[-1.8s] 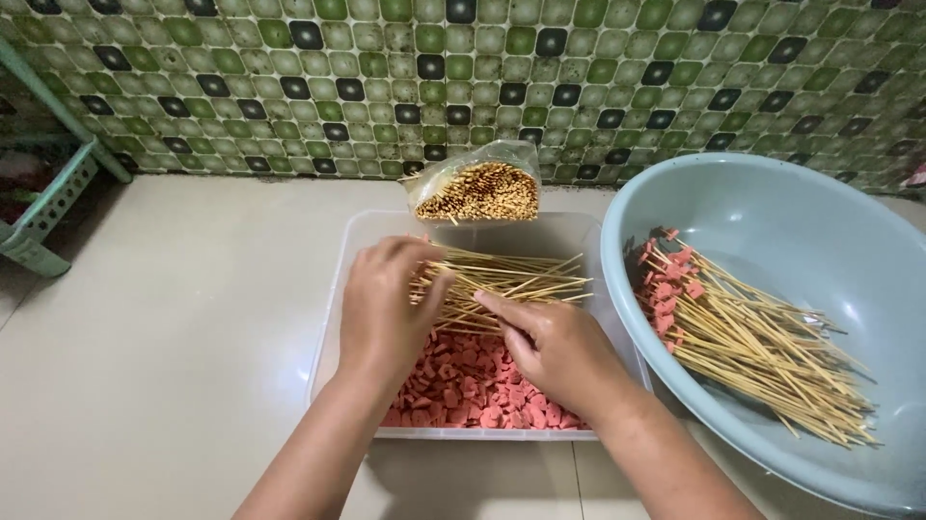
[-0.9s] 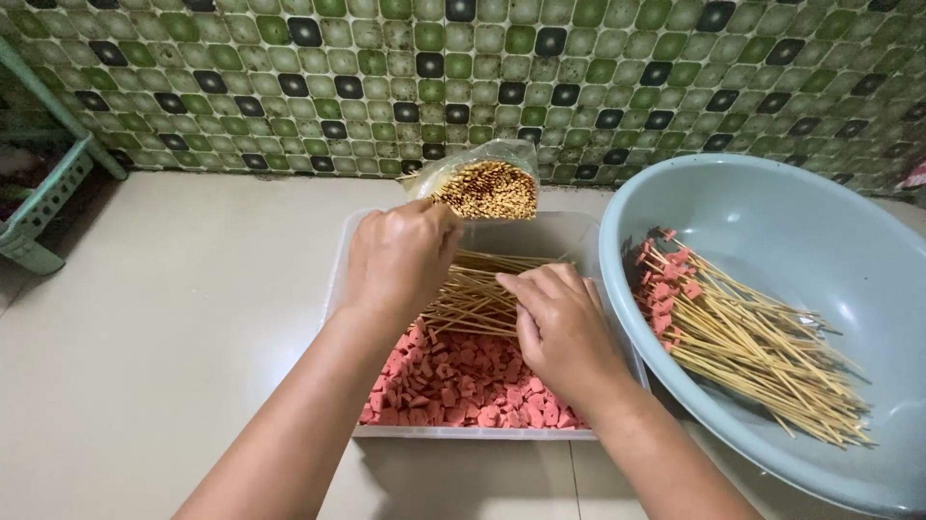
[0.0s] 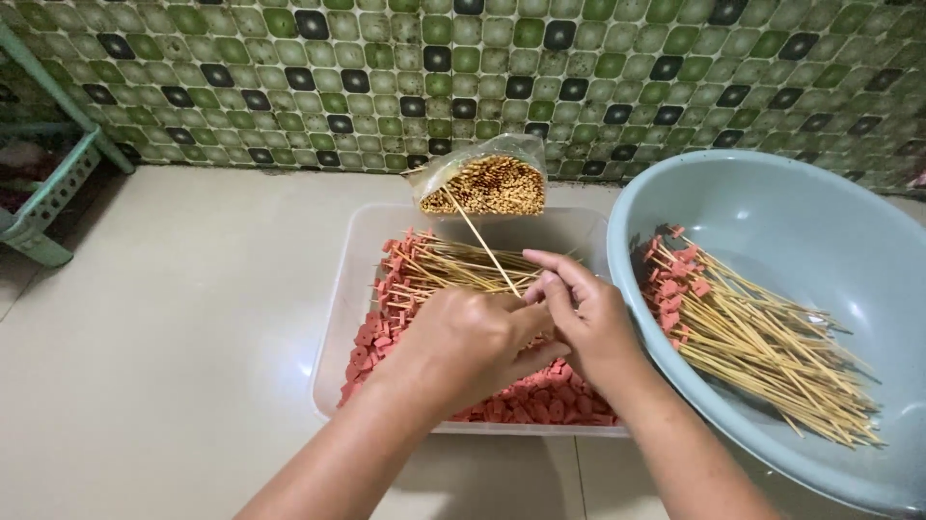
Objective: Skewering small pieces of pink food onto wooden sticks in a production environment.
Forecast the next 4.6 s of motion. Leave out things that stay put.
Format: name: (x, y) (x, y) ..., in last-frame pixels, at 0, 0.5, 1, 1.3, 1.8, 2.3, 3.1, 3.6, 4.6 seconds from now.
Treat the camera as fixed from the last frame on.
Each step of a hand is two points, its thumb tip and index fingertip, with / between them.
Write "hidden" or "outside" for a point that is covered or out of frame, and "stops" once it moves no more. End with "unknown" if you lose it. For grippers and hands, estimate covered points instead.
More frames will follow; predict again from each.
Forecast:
thin wooden skewer: (493, 260) (500, 272) (521, 254) (524, 259) (526, 260) (525, 261) (525, 264) (488, 283) (493, 281)
left hand: (548, 338)/(534, 331) (546, 382)/(542, 387) (550, 413)/(570, 376) (507, 388)/(525, 377) (512, 380)/(522, 378) (532, 391)/(545, 396) (535, 410)/(563, 396) (444, 269)/(433, 250) (418, 248)/(414, 236)
right hand: (550, 283)/(522, 258) (519, 306)/(502, 279) (542, 287)/(524, 269) (545, 289)/(525, 269) (546, 289)/(526, 271) (546, 289)/(526, 271) (545, 291)/(529, 271) (527, 312)/(491, 285) (532, 311)/(495, 282)

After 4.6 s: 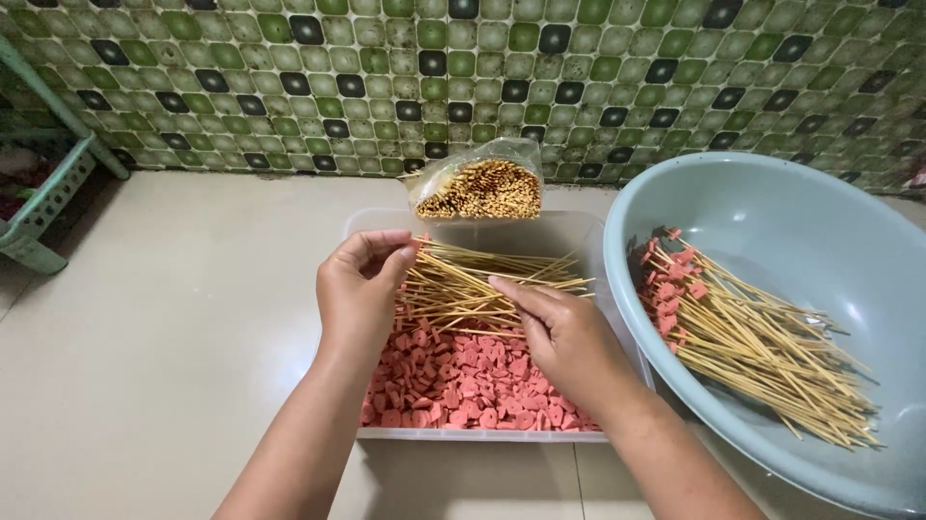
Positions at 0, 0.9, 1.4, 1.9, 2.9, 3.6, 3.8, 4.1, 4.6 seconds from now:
left hand: (411, 253)/(408, 241) (417, 259)/(414, 240) (419, 274)/(422, 248) (396, 259)/(395, 236) (406, 257)/(395, 221) (444, 217)/(444, 216) (438, 212)/(436, 214) stops
right hand: (528, 314)/(489, 286) (529, 315)/(493, 289) (532, 309)/(502, 273) (534, 307)/(509, 293) (532, 320)/(517, 294) stops

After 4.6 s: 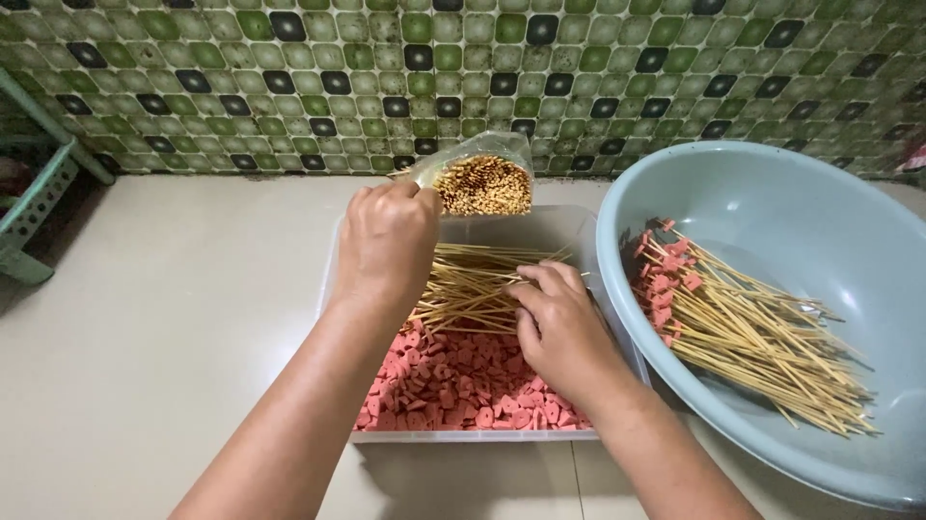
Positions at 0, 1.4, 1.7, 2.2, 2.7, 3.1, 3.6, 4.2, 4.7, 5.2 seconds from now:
thin wooden skewer: hidden (495, 263) (480, 276) (497, 257) (497, 258) (491, 258) (480, 271) (475, 275) stops
left hand: (427, 206)/(424, 216) (541, 295)/(532, 307) (534, 361)/(529, 360) (513, 409)/(536, 394) (493, 402)/(512, 402) (503, 399)/(519, 397) (513, 416)/(521, 402) (446, 397)/(479, 391) (459, 380)/(486, 352) (483, 394)/(494, 346)
right hand: (524, 314)/(508, 294) (535, 237)/(496, 239) (504, 307)/(487, 284) (527, 281)/(520, 291) (526, 284)/(518, 292) (525, 285)/(519, 290) (521, 296)/(515, 295) stops

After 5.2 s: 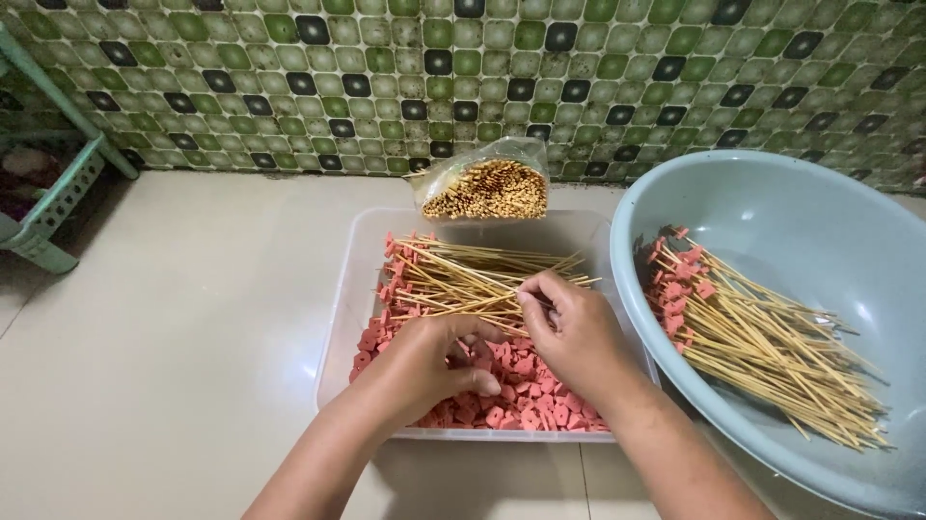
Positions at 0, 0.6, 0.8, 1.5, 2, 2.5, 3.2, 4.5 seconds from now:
thin wooden skewer: (482, 279) (483, 278) (482, 279) (468, 287) (458, 283) (461, 282) (464, 284) (475, 280)
small pink food slice: hidden hidden hidden (414, 271) (399, 259) (399, 258) (403, 258) (417, 268)
left hand: (491, 393)/(503, 346) (490, 403)/(517, 347) (491, 397)/(518, 344) (418, 277)/(413, 253) (393, 268)/(394, 249) (396, 268)/(385, 245) (410, 274)/(399, 256) (412, 280)/(413, 262)
right hand: (527, 302)/(519, 298) (527, 301)/(519, 300) (526, 301)/(520, 300) (515, 310)/(490, 307) (524, 316)/(489, 297) (524, 313)/(496, 299) (524, 314)/(500, 305) (521, 308)/(503, 287)

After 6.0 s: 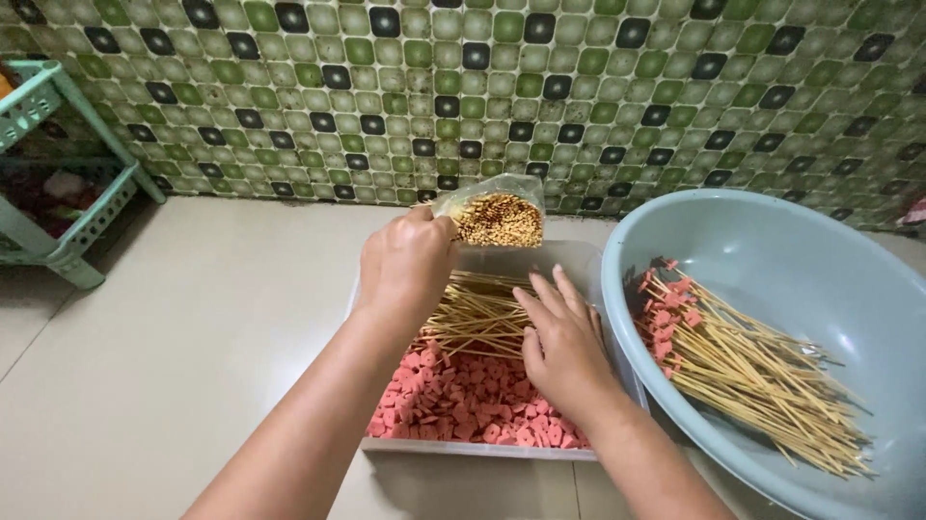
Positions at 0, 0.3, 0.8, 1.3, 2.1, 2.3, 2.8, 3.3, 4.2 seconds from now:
thin wooden skewer: hidden hidden hidden (504, 285) (499, 304) (498, 308) (493, 308) stops
left hand: (445, 243)/(442, 243) (434, 229)/(439, 225) (435, 233)/(439, 238) (513, 283)/(504, 284) (521, 447)/(532, 436) (512, 446)/(535, 448) (513, 438)/(530, 450) (506, 434)/(520, 440) (476, 413)/(475, 402)
right hand: (531, 335)/(516, 295) (531, 334)/(514, 299) (530, 337)/(511, 309) (538, 301)/(515, 281) (540, 331)/(522, 313) (541, 332)/(521, 316) (535, 333)/(515, 319) (538, 339)/(514, 319) (531, 338)/(509, 325)

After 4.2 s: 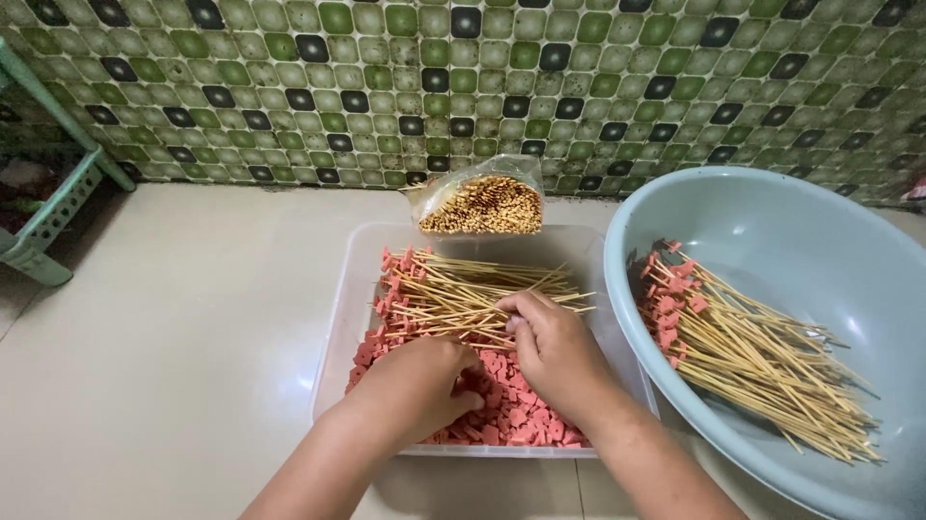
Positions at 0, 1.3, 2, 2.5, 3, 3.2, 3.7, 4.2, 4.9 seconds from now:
small pink food slice: hidden hidden hidden hidden (499, 377) (498, 386) (504, 411) (502, 395) (487, 359)
left hand: (465, 403)/(464, 391) (475, 402)/(491, 409) (485, 412)/(496, 402) (492, 407)/(508, 404) (495, 391)/(507, 367) (499, 405)/(501, 391) (496, 423)/(516, 391) (500, 404)/(499, 396) (486, 373)/(492, 354)

